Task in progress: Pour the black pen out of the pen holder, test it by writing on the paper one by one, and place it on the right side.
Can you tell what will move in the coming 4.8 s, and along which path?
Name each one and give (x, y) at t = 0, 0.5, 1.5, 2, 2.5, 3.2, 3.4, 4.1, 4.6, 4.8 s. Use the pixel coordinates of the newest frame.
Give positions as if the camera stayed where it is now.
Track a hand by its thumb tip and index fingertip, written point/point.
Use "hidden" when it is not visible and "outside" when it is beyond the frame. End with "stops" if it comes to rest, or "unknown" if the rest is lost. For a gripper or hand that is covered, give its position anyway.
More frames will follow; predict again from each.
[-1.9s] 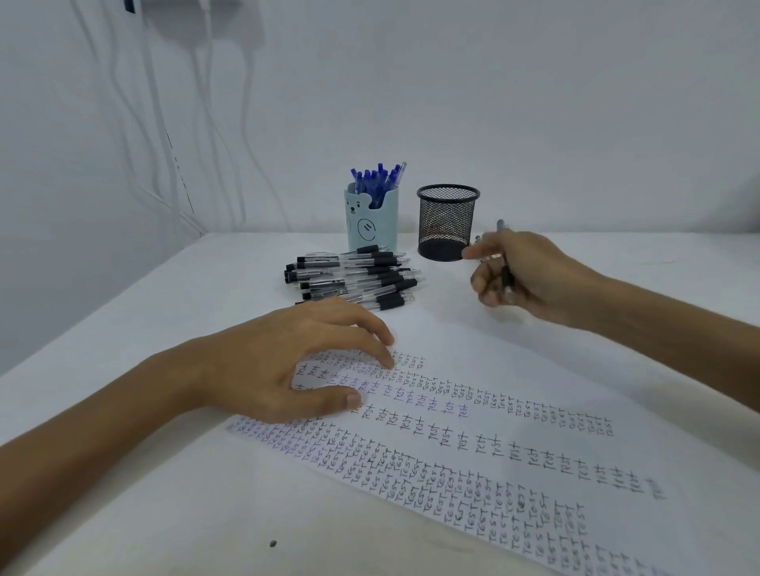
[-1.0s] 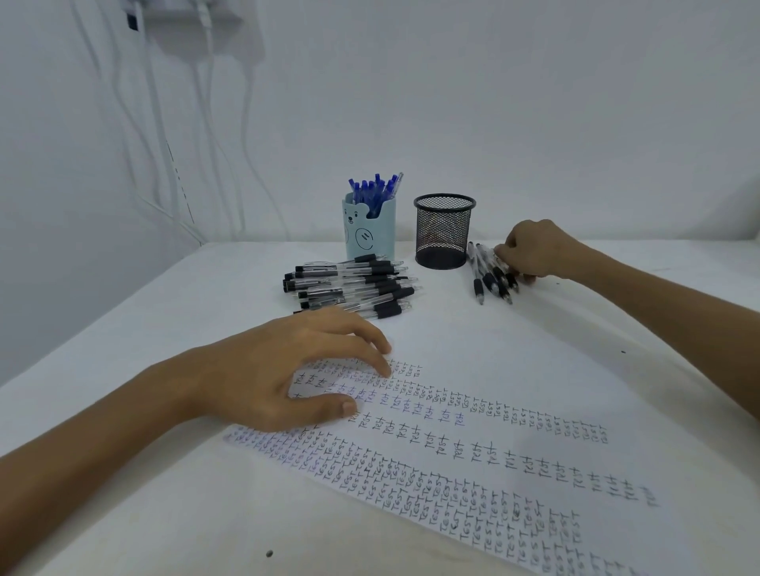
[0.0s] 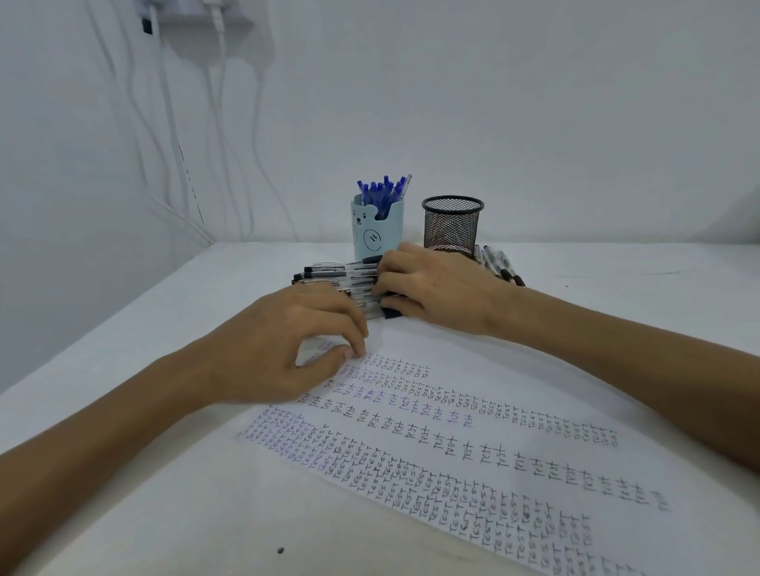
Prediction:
clear pen with black grip: hidden (390, 251) (477, 265) (479, 295) (473, 306) (471, 302) (473, 301) (473, 299) (477, 290) (478, 294)
left hand: (349, 349)/(363, 356) (355, 362)/(371, 364) (382, 417)/(405, 357) (382, 421)/(405, 358) (384, 418)/(403, 364) (385, 419)/(405, 365) (388, 419)/(405, 368) (382, 423)/(405, 362) (382, 419)/(403, 361) (382, 417)/(405, 361)
right hand: (382, 295)/(384, 288) (439, 271)/(407, 253) (443, 267)/(446, 291) (436, 337)/(447, 347) (436, 352)/(448, 356) (436, 347)/(450, 355) (435, 345)/(449, 353) (436, 342)/(451, 351) (437, 295)/(437, 295) (439, 303)/(448, 284)

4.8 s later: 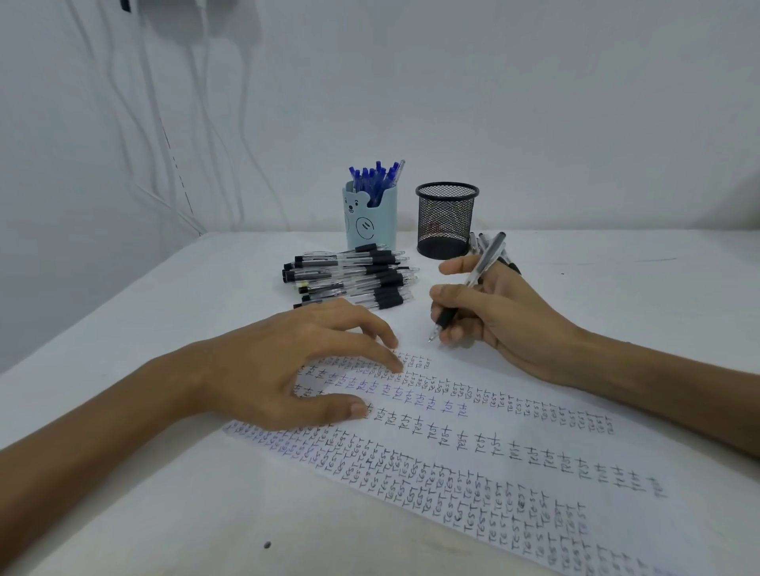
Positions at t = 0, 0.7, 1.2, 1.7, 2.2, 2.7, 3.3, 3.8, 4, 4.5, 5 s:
clear pen with black grip: (471, 281) (502, 247) hidden hidden hidden hidden hidden hidden hidden hidden hidden
clear pen with black grip: hidden hidden hidden hidden hidden hidden (379, 261) (415, 258) (416, 256) (470, 237) (472, 264)
left hand: (373, 408)/(397, 351) (364, 401)/(401, 364) (363, 400)/(401, 363) (364, 398)/(401, 363) (362, 389)/(395, 358) (356, 373)/(379, 351) (353, 374)/(379, 350) (353, 374)/(382, 351) (354, 373)/(380, 348) (368, 385)/(392, 342) (362, 385)/(397, 353)
right hand: (432, 291)/(441, 272) (477, 238)/(505, 260) (477, 234)/(497, 240) (488, 241)/(501, 243) (472, 227)/(485, 232) (381, 260)/(374, 246) (379, 263)/(415, 267) (384, 274)/(424, 259) (386, 262)/(425, 250) (464, 200)/(432, 250) (427, 284)/(424, 301)

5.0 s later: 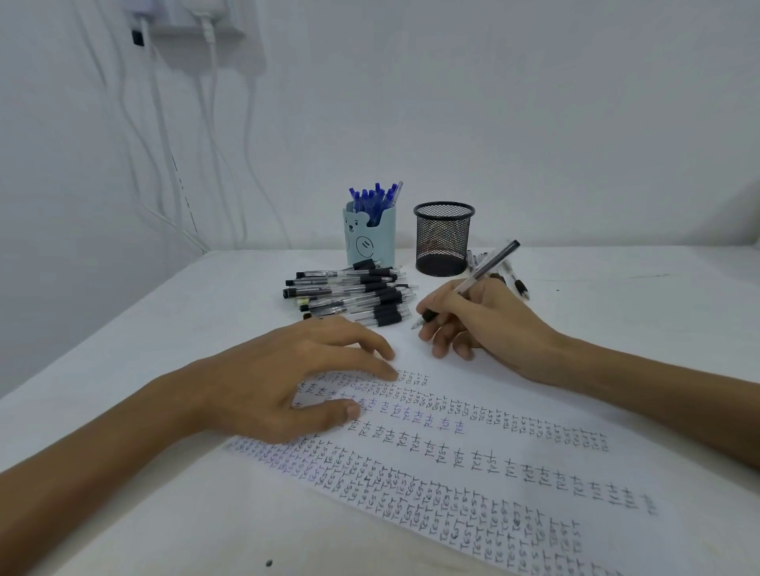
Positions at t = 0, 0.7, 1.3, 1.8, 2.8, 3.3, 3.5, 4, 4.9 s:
clear pen with black grip: (468, 283) (465, 308) (461, 310) (462, 308) (462, 303) (467, 301) (473, 300) (515, 261) hidden
left hand: (362, 402)/(396, 370) (369, 417)/(405, 378) (369, 416)/(405, 378) (370, 417)/(404, 378) (375, 425)/(396, 370) (372, 421)/(404, 380) (370, 417)/(404, 381) (368, 416)/(404, 380) (356, 382)/(377, 365)
right hand: (425, 302)/(422, 319) (428, 354)/(444, 358) (426, 358)/(444, 362) (426, 355)/(447, 360) (432, 342)/(452, 351) (432, 302)/(438, 293) (441, 306)/(442, 296) (482, 254)/(523, 266) (405, 286)/(400, 281)

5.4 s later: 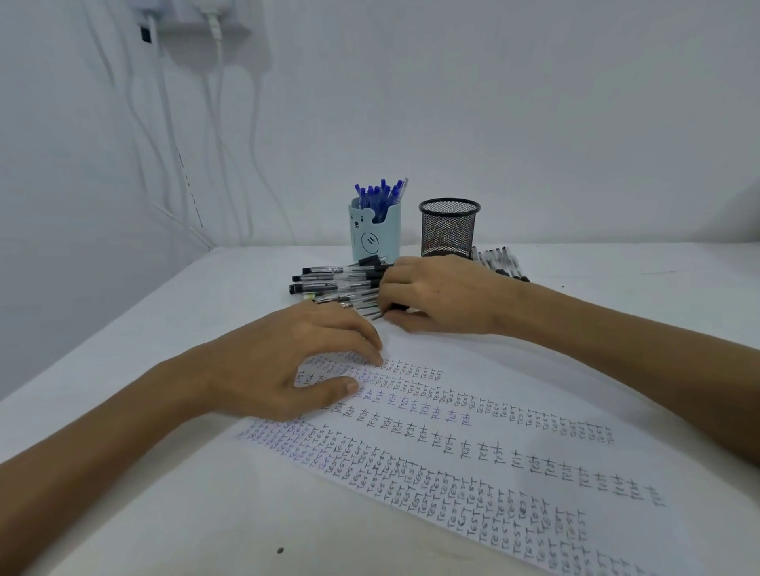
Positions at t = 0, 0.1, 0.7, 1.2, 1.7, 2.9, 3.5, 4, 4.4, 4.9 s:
clear pen with black grip: (370, 309) (374, 308) (426, 283) (459, 230) (473, 263) (484, 291) (488, 308) stops
left hand: (359, 379)/(381, 361) (358, 378)/(380, 360) (363, 383)/(389, 359) (380, 404)/(407, 351) (383, 415)/(414, 353) (378, 418)/(409, 356) stops
right hand: (384, 308)/(391, 306) (398, 306)/(400, 302) (396, 287)/(452, 288) (433, 224)/(440, 263) (455, 254)/(435, 278) (449, 303)/(432, 315) (448, 354)/(461, 361) stops

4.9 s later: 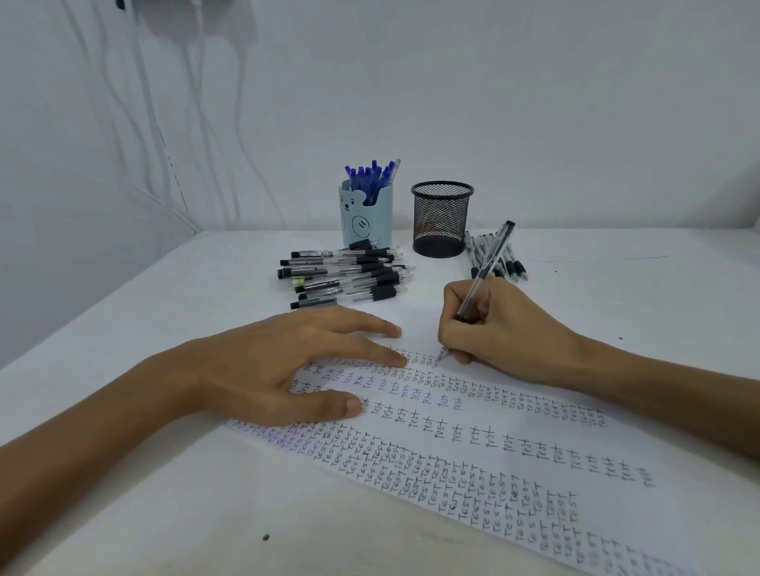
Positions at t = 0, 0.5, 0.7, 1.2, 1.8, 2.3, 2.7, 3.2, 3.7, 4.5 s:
clear pen with black grip: (477, 287) (479, 284) (486, 275) (467, 290) (495, 252) (499, 253) hidden hidden hidden hidden
clear pen with black grip: hidden hidden hidden hidden hidden hidden hidden (359, 296) (380, 278) (412, 275)
left hand: (367, 397)/(395, 338) (370, 393)/(400, 344) (365, 381)/(400, 345) (355, 359)/(380, 327) (354, 358)/(377, 333) (353, 358)/(376, 336) (354, 357)/(375, 334) (356, 359)/(382, 329) (354, 358)/(373, 338) (355, 358)/(377, 329)
right hand: (438, 335)/(453, 343) (442, 325)/(459, 333) (444, 303)/(462, 315) (459, 252)/(452, 296) (459, 237)/(482, 241) (487, 227)/(503, 232) (466, 217)/(470, 223) (381, 297)/(376, 287) (418, 263)/(392, 257) (386, 293)/(445, 272)

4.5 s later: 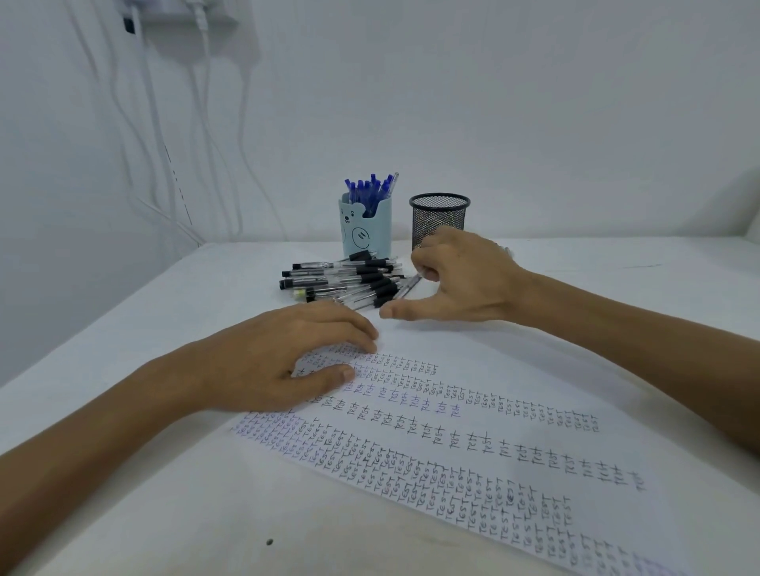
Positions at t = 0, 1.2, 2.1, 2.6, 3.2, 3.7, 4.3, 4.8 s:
clear pen with black grip: (411, 285) (487, 295) (482, 301) (481, 301) (483, 298) (482, 297) (480, 294) (485, 266)
left hand: (356, 367)/(377, 338) (374, 408)/(410, 374) (374, 408)/(410, 376) (374, 407)/(410, 374) (375, 407)/(411, 373) (374, 407)/(410, 375) (366, 386)/(397, 358) (364, 386)/(394, 358)
right hand: (386, 303)/(442, 282) (440, 340)/(450, 350) (439, 349)/(454, 355) (440, 348)/(453, 356) (443, 343)/(456, 352) (442, 340)/(458, 350) (460, 265)/(456, 284) (456, 246)/(470, 277)

